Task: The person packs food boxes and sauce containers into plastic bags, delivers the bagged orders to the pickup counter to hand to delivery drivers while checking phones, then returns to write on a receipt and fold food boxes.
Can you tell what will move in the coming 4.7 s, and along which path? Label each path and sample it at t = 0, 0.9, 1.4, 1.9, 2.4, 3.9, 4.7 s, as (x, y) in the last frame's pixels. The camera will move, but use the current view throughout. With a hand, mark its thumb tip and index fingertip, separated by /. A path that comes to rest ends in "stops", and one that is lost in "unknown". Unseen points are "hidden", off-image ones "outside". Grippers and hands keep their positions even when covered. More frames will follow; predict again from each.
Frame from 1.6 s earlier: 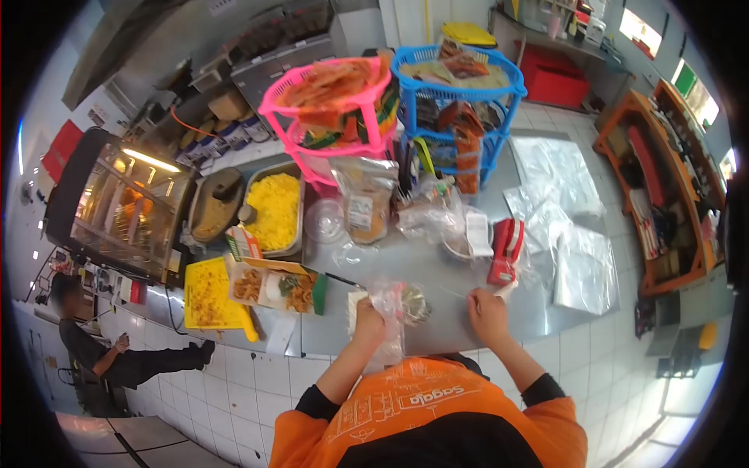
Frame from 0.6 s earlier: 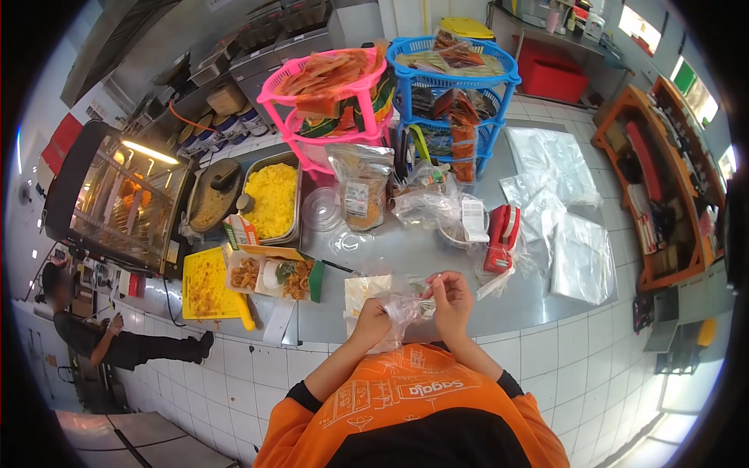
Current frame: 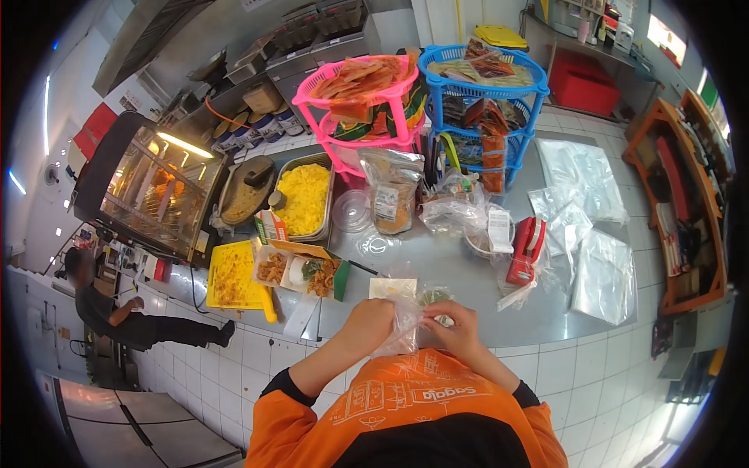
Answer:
clear plastic bag with food box and green cup: (404, 314) (400, 311) (392, 308) (392, 307) (396, 312) (408, 328) (701, 353)
clear plastic bag with blue paper bowl: (473, 227) (473, 227) (473, 227) (473, 227) (473, 227) (518, 239) hidden
left hand: (394, 321)/(392, 317) (409, 318)/(412, 308) (405, 310)/(406, 298) (408, 315)/(409, 300) (421, 319)/(419, 297) (432, 299)/(425, 296) (715, 324)/(708, 330)
right hand: (424, 320)/(426, 311) (419, 330)/(417, 323) (415, 319)/(412, 315) (416, 313)/(420, 307) (430, 314)/(431, 312) (621, 242)/(611, 227) unknown

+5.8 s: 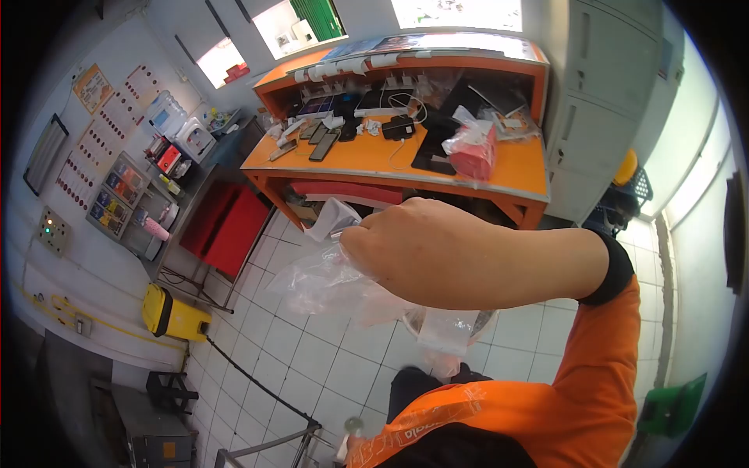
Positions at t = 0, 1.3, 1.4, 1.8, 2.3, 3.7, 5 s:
clear plastic bag with food box and green cup: (352, 442) (294, 260) (287, 253) (261, 223) (227, 184) (268, 96) (376, 49)
clear plastic bag with blue paper bowl: (431, 318) (311, 98) (313, 94) (318, 91) (304, 51) (311, 54) (311, 54)
small white order slip: (442, 333) (312, 100) (314, 97) (315, 93) hidden (282, 32) (282, 32)
left hand: (369, 422)/(362, 417) (290, 260)/(287, 261) (297, 251)/(295, 252) (296, 237)/(295, 237) (218, 180)/(218, 179) (268, 87)/(270, 69) (306, 148)/(304, 138)
right hand: (384, 265)/(382, 253) (306, 80)/(307, 78) (307, 76)/(308, 74) (309, 68)/(311, 67) (301, 21)/(303, 21) (281, 89)/(285, 86) (388, 7)/(393, 8)

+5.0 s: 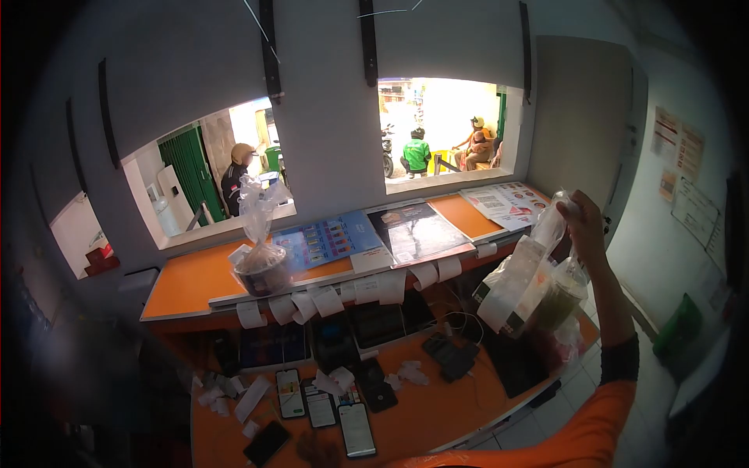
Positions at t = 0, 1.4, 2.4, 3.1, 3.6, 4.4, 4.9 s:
clear plastic bag with food box and green cup: (532, 287) (457, 231) (448, 217) (457, 219) (453, 211) (458, 208) (458, 208)
small white order slip: (235, 230) (235, 230) (235, 230) (235, 230) (235, 230) (235, 230) (215, 265)
right hand: (559, 204)/(567, 208) (464, 216)/(473, 211) (453, 164)/(458, 158) (441, 244)/(451, 204) (444, 224)/(455, 198) (232, 314)/(219, 309) (229, 284)/(213, 271)

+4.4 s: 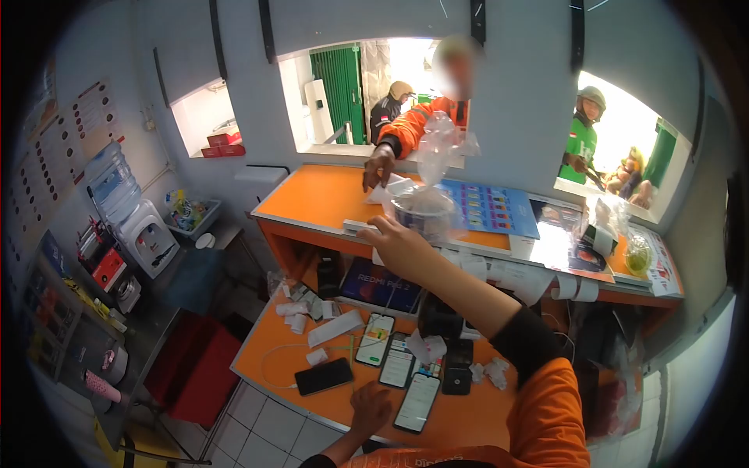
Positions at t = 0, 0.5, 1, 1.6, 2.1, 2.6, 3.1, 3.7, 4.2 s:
small white order slip: (390, 190) (380, 188) (356, 236) (426, 297) (407, 435) (321, 401) (287, 403) hidden hidden
left hand: (390, 406)/(388, 392) (387, 408)/(386, 393) (388, 407)/(389, 394) (389, 407)/(387, 391) (412, 425)/(416, 410) (328, 402)/(325, 390) (295, 405)/(301, 405) (290, 386)/(300, 388) (378, 395)/(407, 411)
right hand: (377, 248)/(365, 238) (370, 212)/(358, 192) (350, 220)/(357, 214) (451, 285)/(456, 276) (404, 425)/(408, 408) (389, 385)/(395, 366) (396, 345)/(398, 328) (406, 369)/(406, 349) (385, 406)/(390, 399)

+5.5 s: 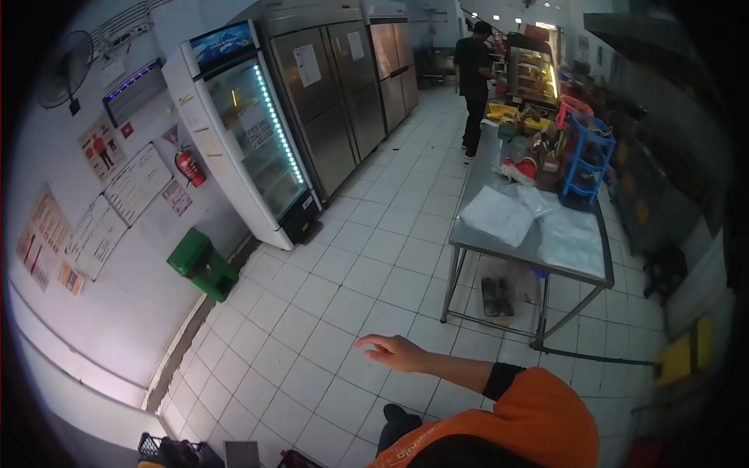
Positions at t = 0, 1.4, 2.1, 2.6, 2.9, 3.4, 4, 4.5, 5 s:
long white receipt: hidden (476, 104) (490, 105) (493, 122) (504, 123) stops
black pen: hidden (495, 116) (504, 122) (492, 125) (499, 133) stops

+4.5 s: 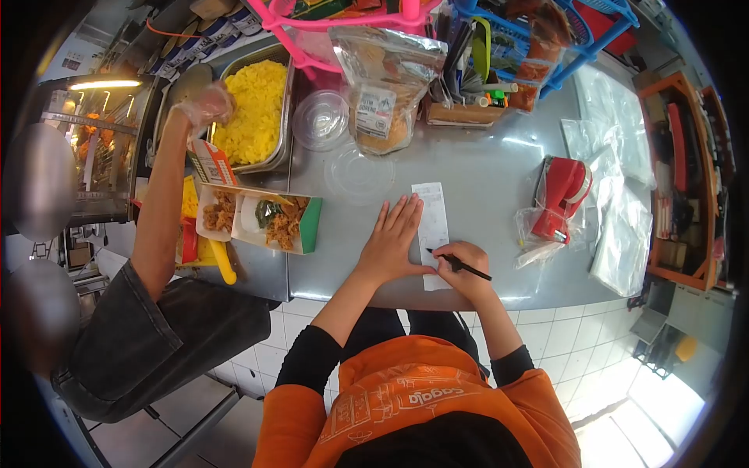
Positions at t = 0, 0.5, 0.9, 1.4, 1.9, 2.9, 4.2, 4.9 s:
long white receipt: (432, 235) (435, 238) (471, 215) (500, 237) stops
black pen: (460, 264) (477, 274) (472, 221) (496, 234) stops
cardboard meal box with rice and chicken: (275, 221) (275, 221) (275, 221) (334, 241) (398, 257) (393, 257) (392, 253) (407, 240)
left hand: (433, 272)/(419, 202) (433, 272)/(420, 202) (378, 251)/(350, 222) (390, 282)/(383, 276) (373, 242)/(304, 225) (338, 241)/(315, 197) (332, 273)/(338, 263) (401, 283)/(396, 232)
right hand: (445, 260)/(443, 252) (452, 264)/(449, 255) (488, 209)/(474, 185) (409, 264)/(425, 225) (419, 236)/(466, 193) (445, 235)/(487, 195) (455, 270)/(438, 271) (433, 305)/(430, 297)

